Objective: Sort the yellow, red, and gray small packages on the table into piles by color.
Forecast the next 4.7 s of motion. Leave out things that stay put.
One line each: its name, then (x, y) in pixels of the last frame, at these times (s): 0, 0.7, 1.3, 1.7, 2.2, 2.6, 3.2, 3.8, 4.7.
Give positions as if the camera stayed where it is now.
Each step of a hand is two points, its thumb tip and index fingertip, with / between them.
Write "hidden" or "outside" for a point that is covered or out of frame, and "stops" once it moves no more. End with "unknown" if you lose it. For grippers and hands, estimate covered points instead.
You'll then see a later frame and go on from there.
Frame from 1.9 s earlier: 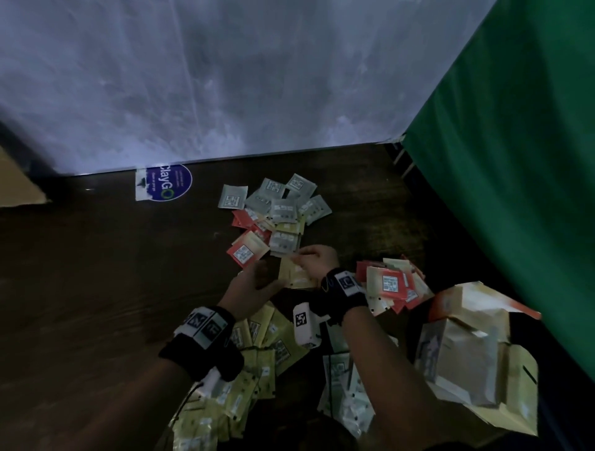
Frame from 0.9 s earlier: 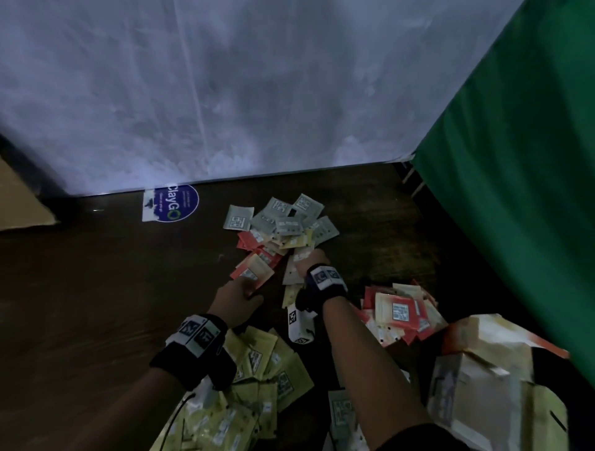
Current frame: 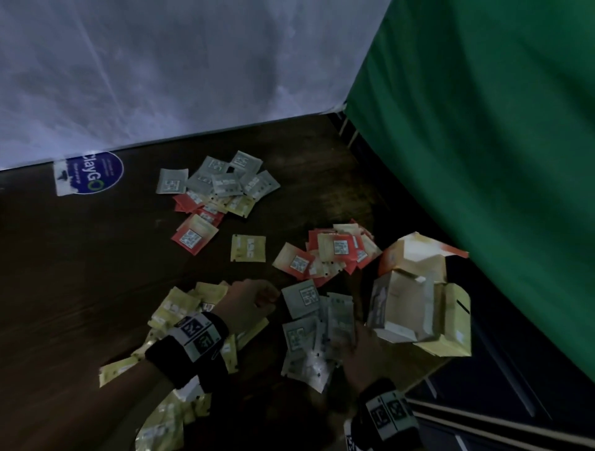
yellow packet: (248, 248) (255, 252) (234, 287) (234, 281) stops
small bunch of gray packets: (339, 318) (353, 320) (353, 320) hidden hidden hidden hidden hidden hidden
fanned bunch of gray packets: (261, 184) (261, 184) (261, 184) (261, 184) (255, 178) (238, 179) (268, 180) (271, 174) (290, 174)
bunch of gray packets: (212, 173) (212, 173) (212, 173) (212, 173) (212, 173) (212, 173) (218, 163) (232, 162) (241, 154)
red and cream packet: (194, 234) (194, 234) (194, 234) (199, 232) (205, 226) (202, 228) (200, 234) stops
left hand: (273, 304)/(280, 294) (253, 264)/(253, 234) (230, 295)/(229, 277) (205, 237)/(182, 216) (217, 238)/(180, 206) (217, 234)/(176, 203) (227, 171)/(201, 159) (230, 182)/(219, 167) (241, 158)/(231, 157)
right hand: (343, 338)/(346, 322) (351, 351)/(357, 355) (357, 345)/(360, 358) (289, 251)/(294, 252) (242, 180)/(270, 175) (224, 189)/(254, 180) (269, 186)/(269, 187) (264, 174)/(265, 172) (288, 175)/(294, 172)

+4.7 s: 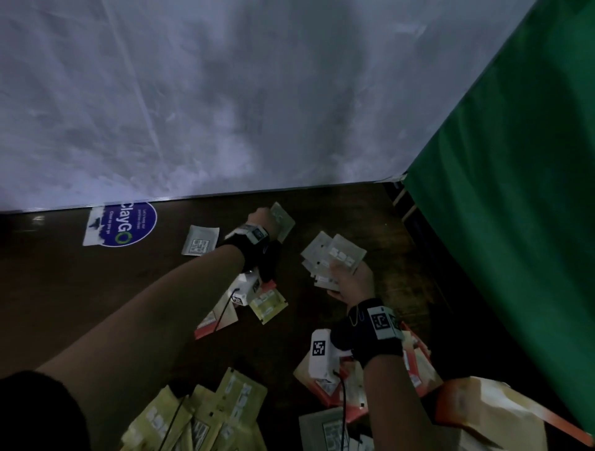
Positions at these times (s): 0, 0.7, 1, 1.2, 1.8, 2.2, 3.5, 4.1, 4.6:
fanned bunch of gray packets: (333, 258) (329, 271) (332, 289) (342, 325) outside outside outside stops
bunch of gray packets: (281, 221) (244, 245) (241, 242) (241, 234) outside outside stops
yellow packet: (269, 305) (269, 305) (269, 305) (269, 305) (269, 305) (269, 305) (269, 305) (268, 300) (219, 384)
bunch of red packets: (244, 286) (244, 286) (244, 286) (244, 286) (244, 286) (244, 286) (244, 286) (239, 273) (222, 273)
left hand: (280, 226)/(270, 223) (248, 261)/(224, 233) (242, 247)/(230, 230) (239, 233)/(234, 218) outside/(338, 435) (339, 422)/(346, 396) (221, 312)/(223, 296) (259, 292)/(244, 265) (213, 282)/(205, 259)
right hand: (330, 260)/(338, 255) (327, 271)/(335, 266) (332, 286)/(338, 278) (343, 319)/(346, 305) outside outside outside (273, 302)/(284, 284) (222, 386)/(229, 370)

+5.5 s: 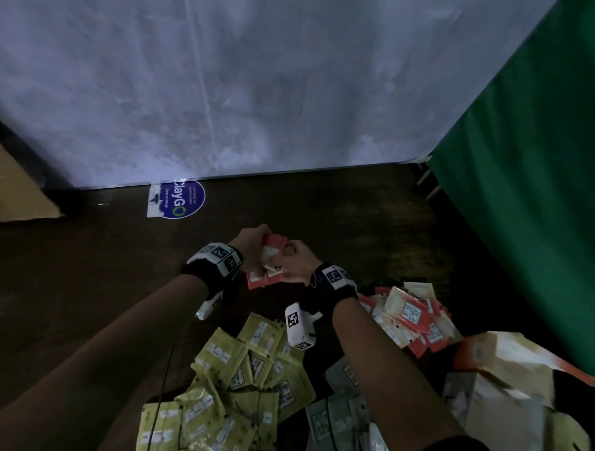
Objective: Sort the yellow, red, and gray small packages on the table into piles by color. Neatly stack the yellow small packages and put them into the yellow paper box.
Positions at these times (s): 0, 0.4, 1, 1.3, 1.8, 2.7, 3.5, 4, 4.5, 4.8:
yellow paper box: (567, 432) (567, 432) (567, 432) (567, 432) (567, 432) (567, 432) (567, 432) (567, 432) (567, 432) outside
bunch of red packets: (271, 255) (318, 262) (365, 291) (358, 273) stops
red and cream packet: (262, 276) (299, 293) (299, 293) (299, 293) (302, 288) (305, 282) (358, 285) stops
red and cream packet: hidden (310, 349) (310, 349) (310, 349) (311, 332) (379, 299) hidden hidden hidden hidden
left hand: (264, 276)/(269, 238) (310, 291)/(322, 241) (307, 346)/(314, 311) (312, 339)/(311, 307) (321, 308)/(323, 296) (311, 298)/(305, 263) (362, 295)/(355, 271) unknown
right hand: (264, 266)/(280, 253) (315, 272)/(318, 261) (386, 288)/(392, 283) (372, 293)/(384, 278) (389, 294)/(387, 295) (404, 291)/(416, 283) (380, 403)/(379, 399) outside outside outside

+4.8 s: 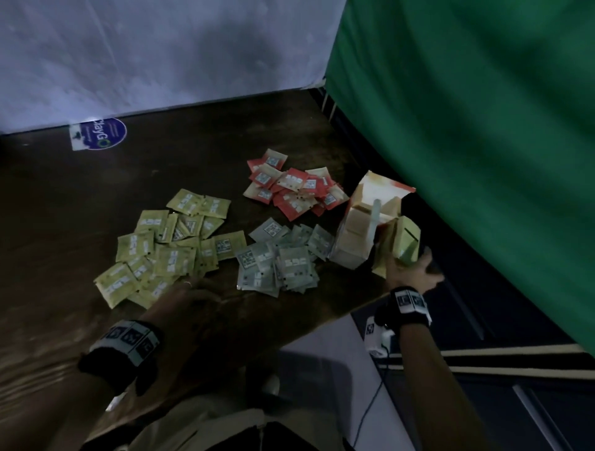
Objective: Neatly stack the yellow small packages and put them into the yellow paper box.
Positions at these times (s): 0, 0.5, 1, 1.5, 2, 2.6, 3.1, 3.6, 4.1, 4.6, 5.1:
yellow paper box: (398, 245) (440, 255) (217, 299) (210, 297) stops
stack of yellow packets: hidden hidden (176, 258) (163, 240) (168, 205) (221, 220) (236, 210) (235, 218) (224, 240) (255, 245) (238, 251)
left hand: (209, 308)/(227, 304) (197, 291)/(209, 280) (178, 295)/(189, 246) (161, 243)/(163, 229) (177, 211)/(176, 218) (208, 223)/(214, 223) (221, 202)/(232, 193) (221, 196)/(236, 187) (230, 232)/(245, 241) (159, 296)/(168, 259) (173, 283)/(179, 244)
right hand: (388, 255)/(426, 250) (445, 276)/(463, 266) (245, 291)/(247, 310) (219, 286)/(240, 242) (184, 270)/(207, 242) (227, 218)/(229, 213) (249, 212)/(257, 205) (249, 212)/(254, 205) (201, 271)/(218, 216) (227, 264)/(258, 238) (211, 273)/(240, 240)

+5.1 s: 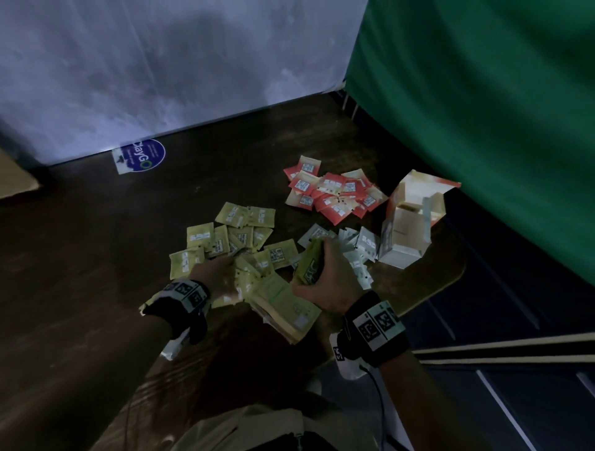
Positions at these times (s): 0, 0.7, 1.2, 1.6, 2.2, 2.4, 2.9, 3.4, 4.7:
stack of yellow packets: (310, 261) (276, 238) (298, 233) (297, 232) (288, 246) (291, 234) (300, 227) (299, 230) (354, 262)
left hand: (236, 296)/(234, 257) (277, 220)/(283, 223) (297, 225)/(303, 229) (286, 200)/(307, 230) (303, 204)/(308, 233) (313, 240)/(312, 238) (298, 213)/(309, 205) (294, 203)/(315, 213) (295, 303)/(311, 270)
right hand: (288, 285)/(309, 250) (253, 266)/(278, 209) (271, 251)/(295, 207) (268, 254)/(292, 209) (262, 272)/(285, 205) (269, 265)/(295, 205) (284, 245)/(314, 200) (278, 250)/(303, 202) (326, 273)/(340, 248)

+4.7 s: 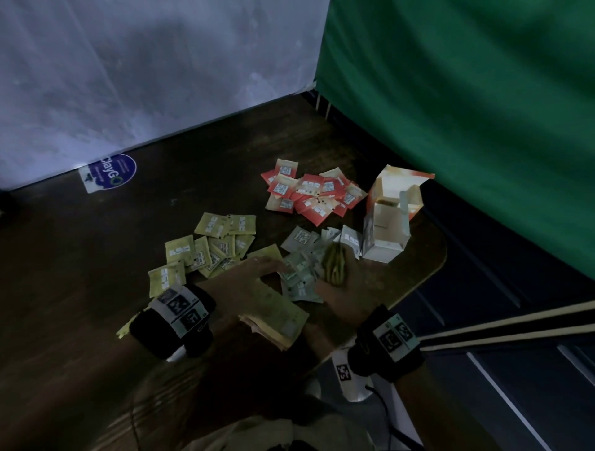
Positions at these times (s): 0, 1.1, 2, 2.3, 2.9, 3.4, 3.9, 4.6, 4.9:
yellow paper box: (277, 316) (290, 302) (276, 329) stops
stack of yellow packets: (336, 263) (283, 321) hidden hidden hidden hidden hidden hidden hidden
stack of yellow packets: (149, 312) (149, 312) (188, 305) (197, 308) (228, 256) (237, 241) (224, 230) (277, 235) (280, 235)
small bunch of yellow packets: (174, 263) (174, 263) (174, 263) (174, 263) (174, 263) (174, 263) (174, 263) (192, 252) (184, 239)
left hand: (280, 311)/(294, 275) (277, 307)/(280, 298) (206, 321)/(173, 298) (188, 306)/(178, 296) (211, 224)/(214, 213) (234, 232)/(221, 216) (239, 227)/(251, 213) (232, 257)/(204, 240) (189, 246)/(187, 229)
right hand: (309, 277)/(321, 250) (264, 336)/(272, 316) (298, 286)/(299, 288) (282, 291)/(282, 290) (241, 272)/(243, 270) (260, 246)/(263, 245) (239, 250)/(251, 225) (286, 243)/(285, 232) (289, 242)/(286, 234)

